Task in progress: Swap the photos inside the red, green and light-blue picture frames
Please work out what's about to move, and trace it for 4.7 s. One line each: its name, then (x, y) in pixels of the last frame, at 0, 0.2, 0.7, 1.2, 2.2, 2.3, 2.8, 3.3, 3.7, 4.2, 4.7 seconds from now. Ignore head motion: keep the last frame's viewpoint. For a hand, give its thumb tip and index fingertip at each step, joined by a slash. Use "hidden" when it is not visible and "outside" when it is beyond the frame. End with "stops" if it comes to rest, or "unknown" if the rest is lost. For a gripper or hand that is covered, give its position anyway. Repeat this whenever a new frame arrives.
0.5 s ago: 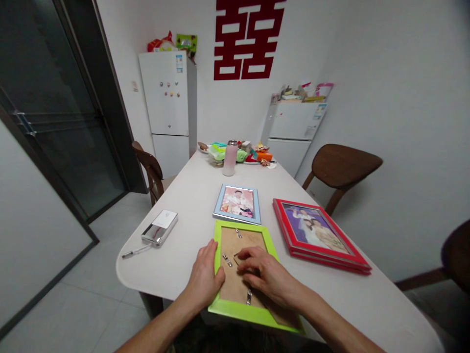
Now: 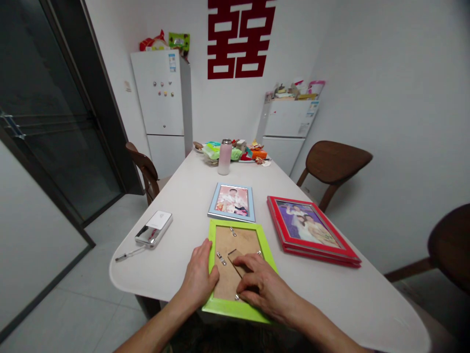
green picture frame: (242, 268) (241, 267) (242, 267) (241, 268) (249, 273) (248, 270) (254, 270) (260, 265) (251, 267) (252, 269) (250, 265)
brown backing board with stand: (241, 264) (241, 263) (242, 265) (240, 264) (225, 255) (206, 254) (187, 260) (183, 256) stops
photo of woman in yellow dress with cream back: hidden hidden hidden hidden (256, 241) (256, 241) (254, 268) (248, 255) (205, 254) (208, 260) (207, 255)
left hand: (212, 268)/(213, 241) (211, 268)/(212, 242) (212, 268)/(214, 241) (212, 268)/(214, 242) (207, 243)/(210, 247) (191, 243)/(192, 247) (174, 248)/(174, 241) (282, 311)/(273, 252) (190, 261)/(190, 235) (182, 273)/(186, 252) (217, 288)/(224, 252)
right hand: (242, 295)/(237, 298) (238, 280)/(232, 275) (234, 232)/(232, 234) (233, 232)/(230, 235) (254, 264)/(250, 248) (266, 259)/(265, 247) (280, 263)/(278, 237) (269, 248)/(278, 223) (276, 256)/(276, 238) (272, 258)/(275, 246) (223, 243)/(216, 240)

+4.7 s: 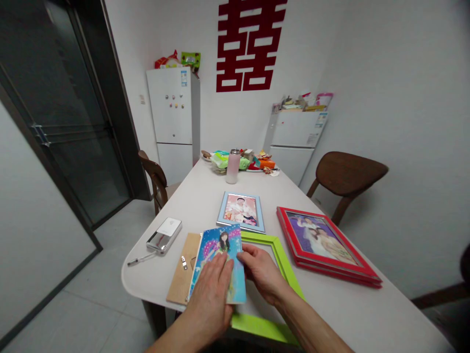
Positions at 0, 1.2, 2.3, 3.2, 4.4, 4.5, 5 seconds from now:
brown backing board with stand: (187, 270) (187, 270) (202, 273) (257, 275) (258, 271) stops
photo of woman in yellow dress with cream back: (219, 263) (274, 273) (261, 272) hidden hidden hidden hidden
left hand: (228, 298)/(234, 261) (249, 300)/(247, 267) (185, 316)/(189, 270) (255, 323)/(248, 282) (255, 333)/(248, 293) (253, 333)/(247, 297) (251, 331)/(246, 302)
right hand: (234, 251)/(227, 248) (284, 260)/(274, 248) (222, 283)/(224, 260) (290, 307)/(270, 280) (281, 267)/(273, 262) (279, 275)/(269, 266) (271, 315)/(255, 302)

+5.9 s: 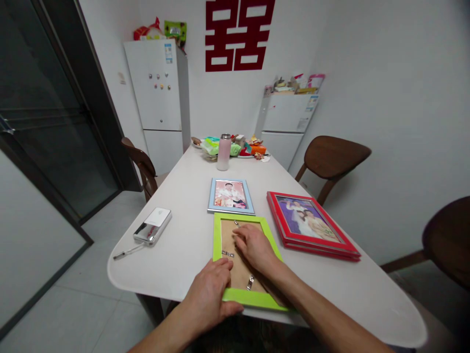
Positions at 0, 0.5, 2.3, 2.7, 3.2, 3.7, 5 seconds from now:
green picture frame: (248, 256) (247, 255) (291, 241) (313, 216) (310, 215) (311, 220) (311, 220)
brown backing board with stand: (245, 257) (246, 255) (261, 242) hidden hidden hidden hidden
photo of woman in yellow dress with cream back: hidden hidden (296, 242) (314, 214) (299, 210) (311, 218) (311, 218)
light-blue picture frame: (231, 195) (231, 195) (231, 195) (231, 195) (231, 194) (235, 251) (231, 258)
left hand: (239, 314)/(235, 284) (240, 315)/(234, 276) (301, 283)/(272, 241) (306, 227)/(297, 222) (245, 214)/(241, 207) (251, 320)/(243, 276) (222, 292)/(224, 294)
right hand: (237, 237)/(233, 234) (238, 221)/(239, 225) (311, 232)/(302, 218) (331, 207)/(325, 201) (300, 202)/(297, 194) (269, 245)/(271, 229) (246, 270)/(240, 252)

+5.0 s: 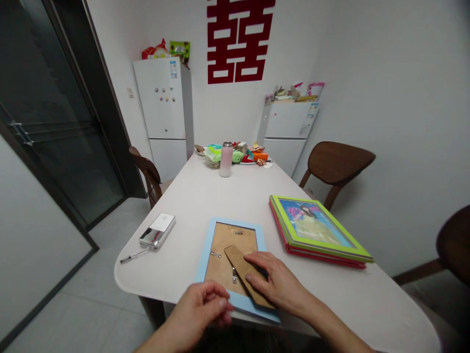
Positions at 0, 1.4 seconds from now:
left hand: (225, 295)/(228, 297) (206, 266)/(210, 242)
right hand: (249, 274)/(243, 257) (221, 245)/(220, 245)

